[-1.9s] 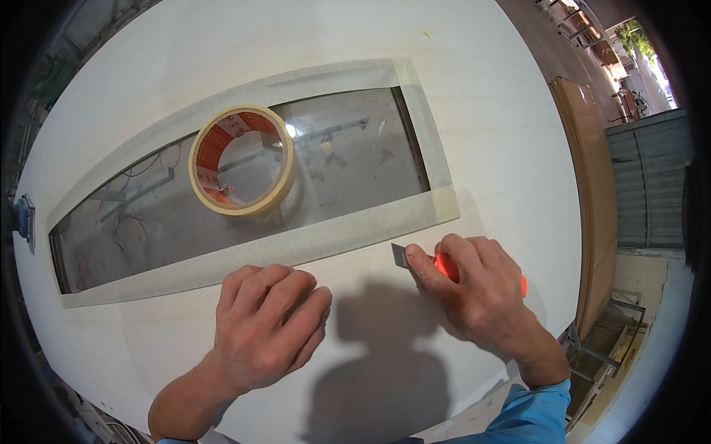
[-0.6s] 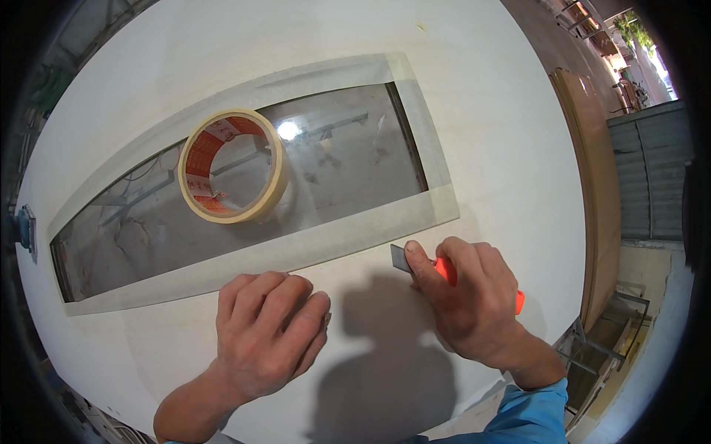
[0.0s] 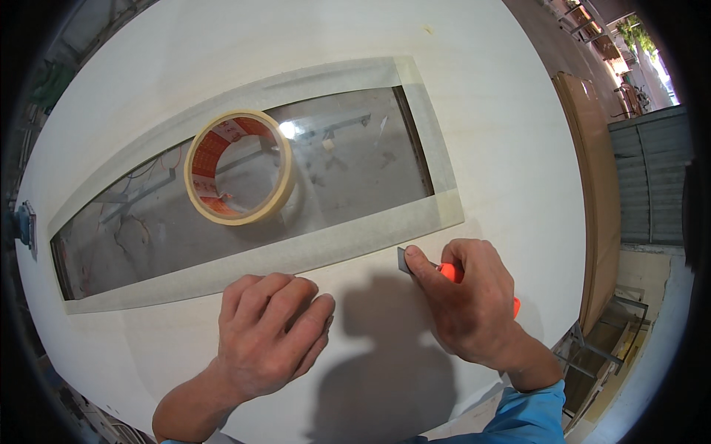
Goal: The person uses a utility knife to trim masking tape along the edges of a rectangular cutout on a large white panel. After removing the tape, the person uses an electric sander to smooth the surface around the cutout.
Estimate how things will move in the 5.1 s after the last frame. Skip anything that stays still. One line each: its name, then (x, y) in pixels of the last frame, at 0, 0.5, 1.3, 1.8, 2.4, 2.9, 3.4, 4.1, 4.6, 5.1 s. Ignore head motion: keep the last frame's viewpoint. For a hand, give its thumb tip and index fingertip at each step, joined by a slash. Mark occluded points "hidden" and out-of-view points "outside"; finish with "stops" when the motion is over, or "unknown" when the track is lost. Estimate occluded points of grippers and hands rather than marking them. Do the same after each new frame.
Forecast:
orange utility knife: (451, 273) (449, 273) (448, 273) (461, 265) (374, 285) (366, 283) (370, 281) (460, 255) (508, 238) (520, 226)
left hand: (320, 319)/(324, 305) (319, 319)/(322, 306) (319, 319)/(321, 303) (280, 290)/(281, 274) (234, 281)/(228, 269) (236, 279)/(231, 274) (234, 279)/(231, 272) (228, 280)/(225, 272) (227, 282)/(225, 266) (229, 275)/(226, 260)
right hand: (434, 284)/(407, 251) (431, 285)/(404, 251) (430, 283)/(403, 249) (427, 283)/(416, 260) (359, 293)/(337, 278) (343, 291)/(325, 278) (347, 297)/(322, 273) (427, 268)/(415, 248) (474, 252)/(474, 241) (485, 240)/(486, 228)

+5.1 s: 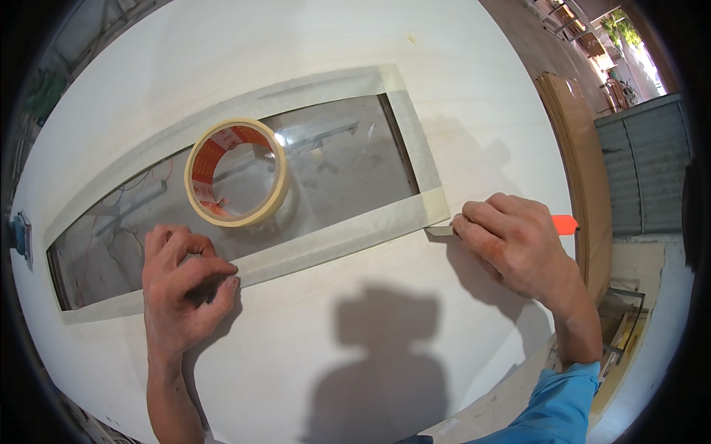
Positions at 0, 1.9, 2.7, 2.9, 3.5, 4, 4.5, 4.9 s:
orange utility knife: (505, 228) (444, 257) (435, 246) (439, 244) (441, 249) (443, 240) (440, 237) (448, 233)
left hand: (224, 288)/(221, 272) (238, 291)/(226, 267) (229, 282)/(218, 258) (229, 281)/(217, 257) (227, 283)/(213, 260) stops
right hand: (472, 243)/(472, 231) (418, 265)/(407, 239) (404, 254)/(387, 229) (404, 252)/(385, 233) (411, 251)/(394, 221) (405, 256)/(387, 229) (409, 260)/(388, 230) (423, 255)/(394, 229)

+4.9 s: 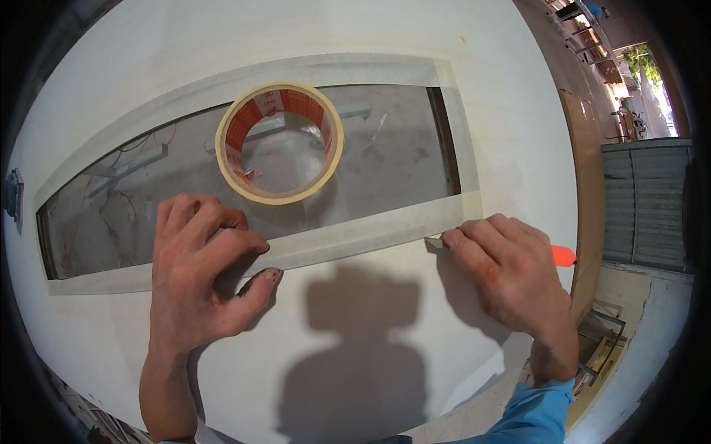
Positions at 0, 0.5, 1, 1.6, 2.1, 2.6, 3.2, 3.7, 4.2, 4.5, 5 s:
orange utility knife: (502, 249) (512, 247) (524, 195) (518, 227) (502, 236) (492, 260) (511, 419) (555, 257) (563, 224) (559, 228) (557, 230)
thin strip of masking tape: hidden hidden (432, 234) (430, 239) (420, 247) (398, 273) (308, 388) (531, 212) (531, 168) stops
left hand: (260, 281)/(249, 254) (265, 281)/(255, 254) (261, 284)/(247, 254) (266, 283)/(257, 254) (269, 281)/(258, 256) (272, 256)/(275, 241) (243, 265)/(251, 252) (277, 287)/(286, 279) (382, 258)/(406, 237) (375, 255)/(389, 243) (404, 248)/(411, 240)
right hand: (472, 265)/(454, 238) (473, 260)/(465, 240) (475, 230)/(468, 221) (441, 245)/(466, 240) (434, 253)/(468, 255) (417, 287)/(469, 285) (389, 434)/(449, 395) (547, 238)/(555, 222) (542, 203)/(549, 191) (533, 208)/(542, 199) (532, 208)/(543, 199)

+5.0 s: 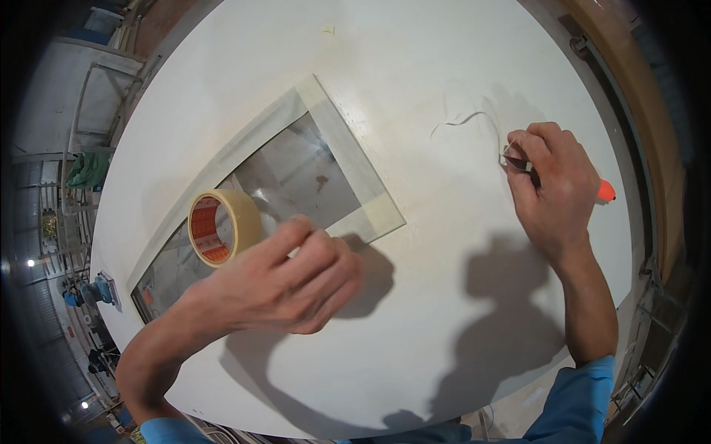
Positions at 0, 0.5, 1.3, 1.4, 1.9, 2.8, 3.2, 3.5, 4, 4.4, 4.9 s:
orange utility knife: (560, 178) (559, 177) (562, 174) (562, 174) (565, 173) (638, 212) (634, 206) (620, 174) stops
thin strip of masking tape: (484, 113) (483, 113) (485, 109) (486, 110) (490, 113) (640, 103) (609, 117) (590, 87) (591, 96) (588, 99) (585, 99)
left hand: (320, 267)/(321, 260) (310, 276)/(323, 256) (342, 245)/(355, 240) (354, 240)/(369, 233) (462, 194)/(475, 176) outside (322, 376)/(319, 368) (412, 230)/(402, 216) (408, 221)/(408, 230) (367, 140)/(363, 139) (287, 70)/(287, 75)
right hand: (517, 160)/(520, 145) (516, 160)/(519, 146) (517, 156)/(521, 143) (516, 155)/(521, 143) (516, 152)/(525, 142) (628, 151)/(632, 147) (622, 149)/(624, 130) (605, 126)/(603, 110) (603, 132)/(602, 115) stops

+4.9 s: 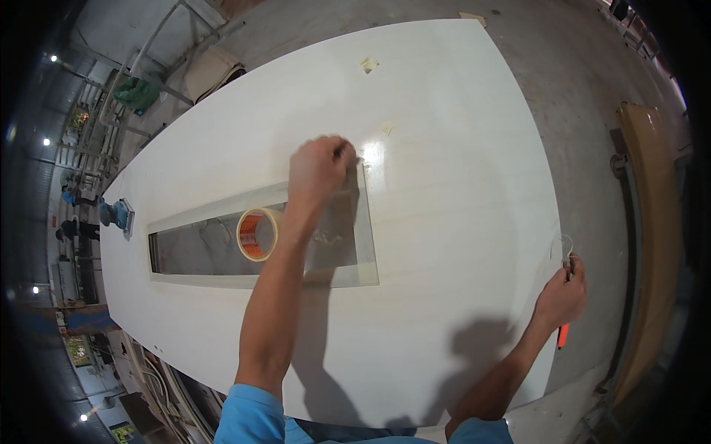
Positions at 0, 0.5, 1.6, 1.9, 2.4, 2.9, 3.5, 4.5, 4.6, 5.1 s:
orange utility knife: (567, 309) (567, 309) (563, 309) (569, 284) (550, 367) outside (618, 367) (616, 77) (592, 48) outside
thin strip of masking tape: (569, 239) (569, 240) (566, 251) (566, 212) (598, 314) hidden hidden hidden hidden hidden
crumpled masking tape scrap: (369, 65) (369, 65) (471, 86) (467, 389) hidden hidden hidden hidden hidden hidden
left hand: (345, 147)/(344, 149) (361, 168)/(361, 170) (467, 85)/(470, 86) (484, 368)/(484, 360) outside outside (597, 382)/(598, 366) (596, 54)/(590, 59) (561, 25)/(559, 31) outside
right hand: (569, 271)/(576, 257) (569, 272)/(574, 258) (565, 269)/(571, 258) (569, 238)/(574, 230) (585, 323)/(571, 316) outside (600, 401)/(600, 386) (626, 80)/(623, 95) (602, 48)/(602, 64) outside

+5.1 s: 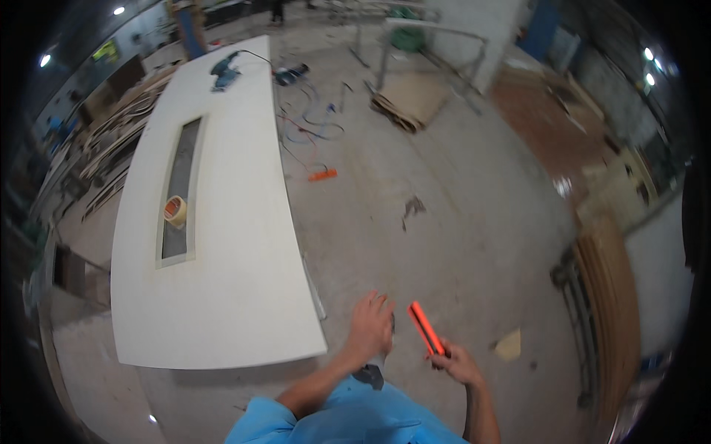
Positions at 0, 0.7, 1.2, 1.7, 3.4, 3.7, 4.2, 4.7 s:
orange utility knife: (428, 332) (408, 157) (372, 116) hidden (344, 97) (339, 102) (336, 102) (329, 104)
left hand: (393, 320)/(393, 299) (399, 154)/(393, 157) (354, 106)/(348, 107) (367, 123)/(364, 128) (340, 120)/(336, 126) (325, 115)/(323, 120) (319, 104)/(318, 110) (320, 105)/(317, 110)
right hand: (428, 354)/(424, 344) (407, 148)/(415, 159) (382, 112)/(381, 118) (380, 105)/(380, 110) (344, 95)/(341, 102) (337, 100)/(335, 107) (335, 100)/(334, 105) (331, 101)/(329, 106)

